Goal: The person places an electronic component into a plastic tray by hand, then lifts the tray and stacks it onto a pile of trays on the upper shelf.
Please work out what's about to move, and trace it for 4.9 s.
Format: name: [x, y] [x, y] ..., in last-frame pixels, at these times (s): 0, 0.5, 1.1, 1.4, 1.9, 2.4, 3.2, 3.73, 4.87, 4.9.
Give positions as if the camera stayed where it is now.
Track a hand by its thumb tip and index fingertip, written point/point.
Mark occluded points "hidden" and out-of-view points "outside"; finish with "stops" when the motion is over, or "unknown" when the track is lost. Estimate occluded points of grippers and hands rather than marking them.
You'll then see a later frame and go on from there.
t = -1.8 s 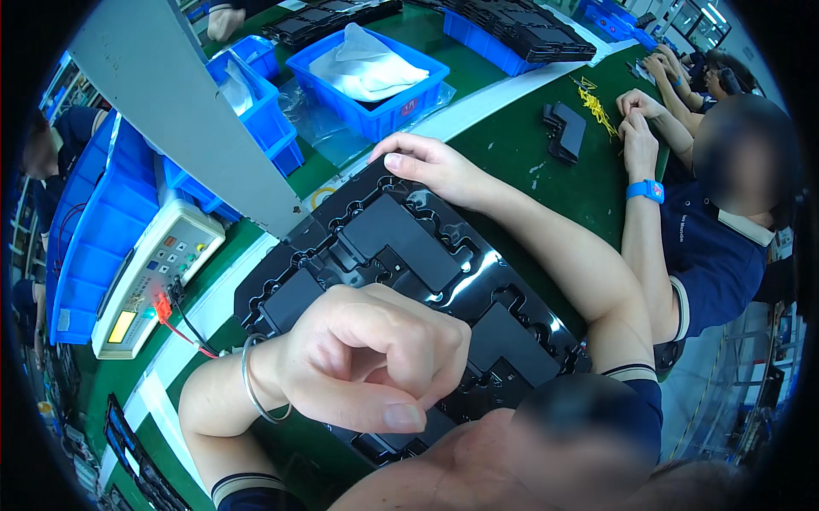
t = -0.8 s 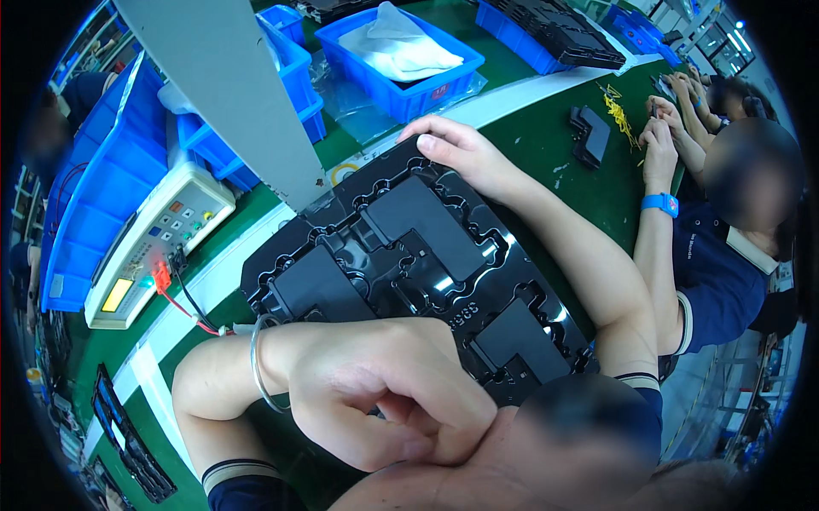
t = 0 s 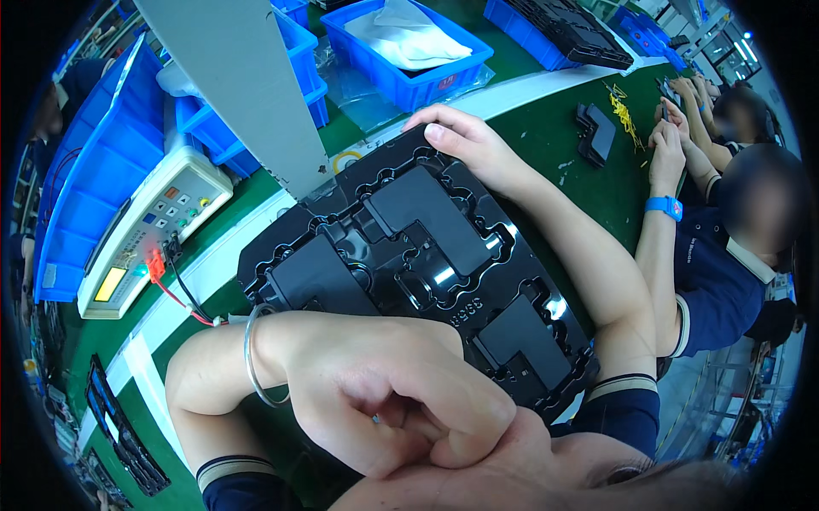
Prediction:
left hand: [407, 468]/[397, 453] [417, 465]/[408, 472] [422, 466]/[438, 475] [389, 504]/[397, 479] [433, 488]/[398, 457] [422, 496]/[393, 462] [420, 499]/[424, 479] [471, 473]/[464, 429] [464, 451]/[468, 430] [463, 455]/[468, 432]

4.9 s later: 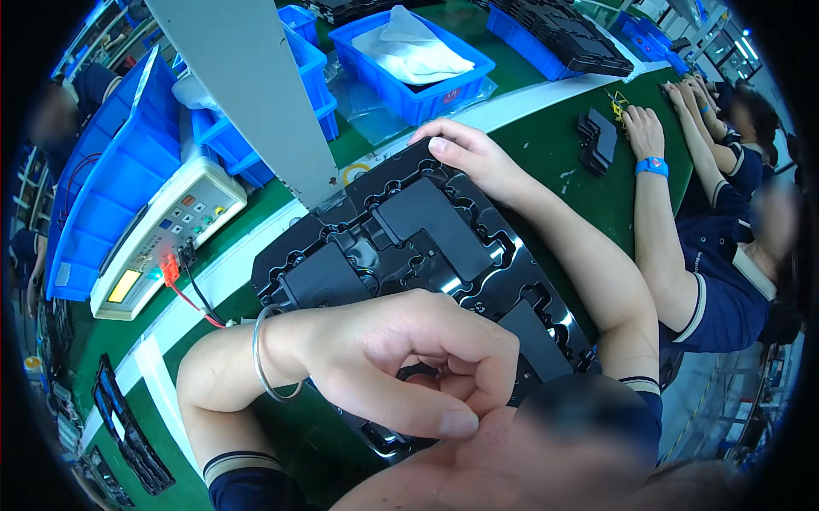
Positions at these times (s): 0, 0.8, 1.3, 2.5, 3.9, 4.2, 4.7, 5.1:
left hand: [460, 444]/[467, 424] [464, 450]/[462, 426] [472, 458]/[474, 419] [471, 431]/[479, 421] [477, 431]/[470, 419] [477, 420]/[474, 417] [458, 432]/[451, 433] [458, 403]/[498, 413]

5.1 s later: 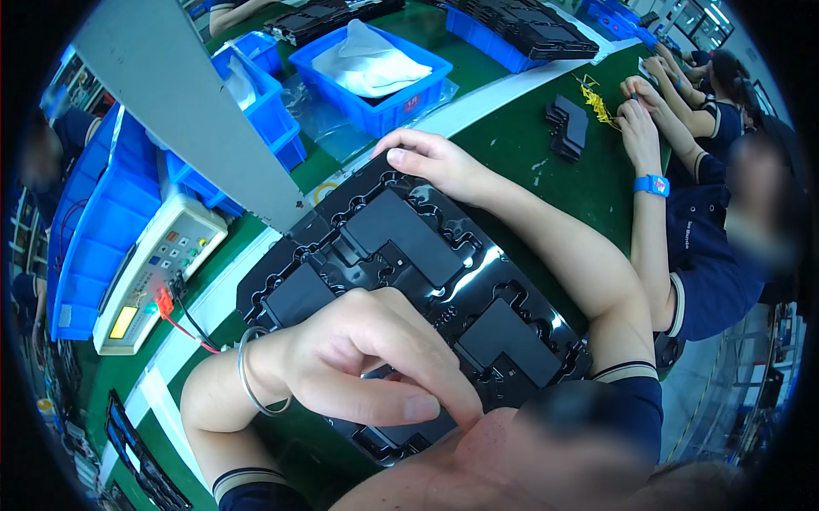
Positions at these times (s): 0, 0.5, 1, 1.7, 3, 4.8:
left hand: [424, 404]/[465, 412] [421, 416]/[467, 421] [428, 418]/[474, 419] [404, 410]/[432, 432] [424, 429]/[493, 415] [442, 434]/[466, 425]

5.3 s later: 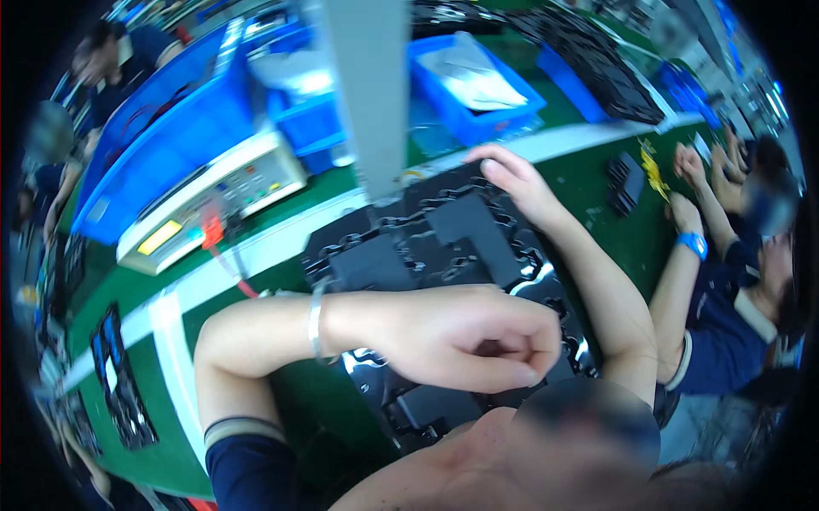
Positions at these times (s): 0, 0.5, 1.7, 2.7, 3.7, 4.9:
stack of black plastic trays: [445, 291] [445, 291] [477, 299] [484, 397] [459, 460] [91, 109]
left hand: [524, 384]/[524, 378] [521, 376]/[517, 357] [439, 443]/[468, 446] [410, 493]/[442, 510] outside [63, 245]/[27, 232]
right hand: [483, 165]/[469, 162] [505, 160]/[490, 160] [530, 206]/[527, 169] [577, 391]/[582, 362] [554, 462]/[534, 420] outside/[175, 11]

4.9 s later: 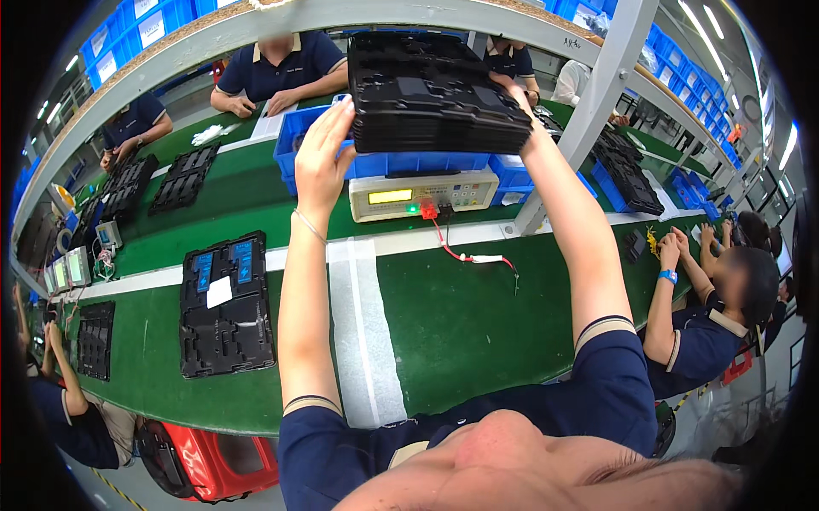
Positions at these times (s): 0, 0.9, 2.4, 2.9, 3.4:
stack of black plastic trays: [435, 96] [410, 109] stops
left hand: [355, 146]/[355, 109] [336, 162]/[327, 142] [494, 300]/[485, 299] [488, 296]/[476, 297] [486, 299]/[475, 298]
right hand: [492, 76]/[474, 81] [489, 101]/[483, 90] [518, 295]/[517, 291] [522, 332]/[522, 329] [520, 324]/[520, 321]

